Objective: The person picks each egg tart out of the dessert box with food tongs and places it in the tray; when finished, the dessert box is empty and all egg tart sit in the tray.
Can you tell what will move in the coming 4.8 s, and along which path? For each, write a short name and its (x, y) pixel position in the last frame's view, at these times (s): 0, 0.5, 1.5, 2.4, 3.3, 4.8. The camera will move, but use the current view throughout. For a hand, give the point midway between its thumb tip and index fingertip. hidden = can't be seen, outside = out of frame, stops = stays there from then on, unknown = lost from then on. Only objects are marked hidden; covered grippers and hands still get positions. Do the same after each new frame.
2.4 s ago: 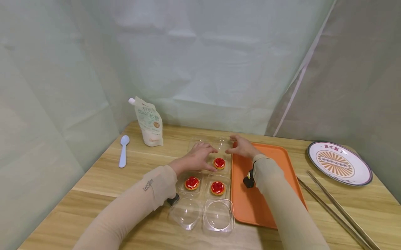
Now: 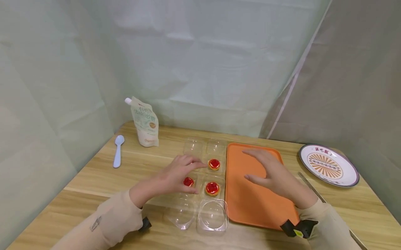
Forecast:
metal food tongs: (326, 208) (326, 208) (326, 208) (321, 206) (326, 196) (275, 183)
right hand: (238, 164) (258, 186) (306, 197) (315, 207) (324, 201) (277, 189)

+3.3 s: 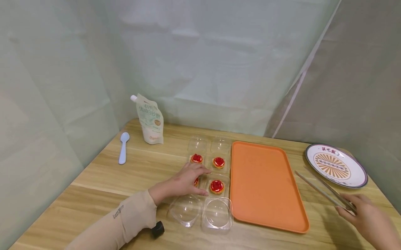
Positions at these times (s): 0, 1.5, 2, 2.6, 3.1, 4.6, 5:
metal food tongs: (335, 197) (284, 182) (264, 186) (256, 185) (255, 185) (281, 181) (294, 184)
red-topped egg tart: (217, 186) (217, 186) (217, 186) (217, 186) (217, 186) (236, 174) (248, 176)
right hand: (331, 202) (283, 188) (261, 190) (250, 189) (248, 190) (271, 188) (284, 190)

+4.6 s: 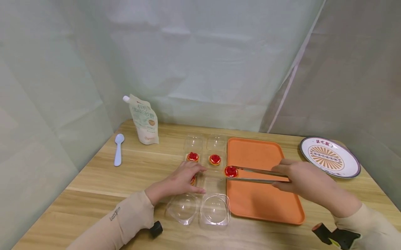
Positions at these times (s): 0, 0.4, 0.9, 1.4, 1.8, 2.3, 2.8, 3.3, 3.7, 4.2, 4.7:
metal food tongs: (273, 177) (286, 180) (299, 189) (305, 196) (306, 197) (306, 193) (293, 180) (270, 175) (253, 174) (237, 174) (228, 176)
red-topped egg tart: (231, 172) (244, 172) (258, 181) (263, 186) stops
left hand: (199, 181) (199, 181) (199, 181) (199, 181) (199, 181) (197, 178) (185, 176) (174, 178) stops
right hand: (266, 183) (279, 184) (294, 196) (300, 201) (300, 202) (304, 199) (293, 185) (265, 180) (246, 178) (228, 178) (221, 181)

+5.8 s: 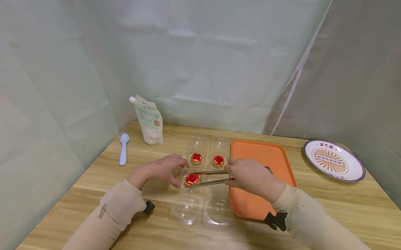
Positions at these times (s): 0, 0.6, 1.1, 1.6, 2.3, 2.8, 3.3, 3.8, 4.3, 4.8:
metal food tongs: (228, 176) (240, 172) (255, 171) (270, 176) (288, 189) (291, 194) (293, 192) (287, 182) (277, 169) (268, 161)
red-topped egg tart: (192, 180) (199, 173) (212, 170) (227, 172) (245, 185) (246, 188) stops
left hand: (178, 178) (178, 178) (178, 178) (178, 179) (178, 179) (178, 179) (178, 178) (182, 168) (194, 157) (204, 153)
right hand: (223, 182) (230, 178) (244, 177) (261, 182) (279, 197) (281, 200) (284, 198) (280, 186) (270, 173) (259, 164)

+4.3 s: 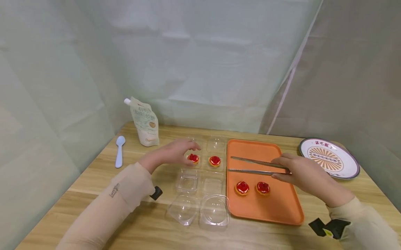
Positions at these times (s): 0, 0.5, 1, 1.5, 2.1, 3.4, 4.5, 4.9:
metal food tongs: (273, 169) (264, 161) (256, 160) (252, 159) (247, 159) (271, 156) (298, 173) (298, 174)
red-topped egg tart: (215, 161) (215, 161) (215, 161) (215, 161) (215, 161) (232, 154) (257, 172) (257, 174)
left hand: (190, 158) (200, 154) (205, 158) stops
right hand: (266, 173) (255, 164) (246, 163) (243, 163) (239, 164) (261, 161) (286, 180) (287, 181)

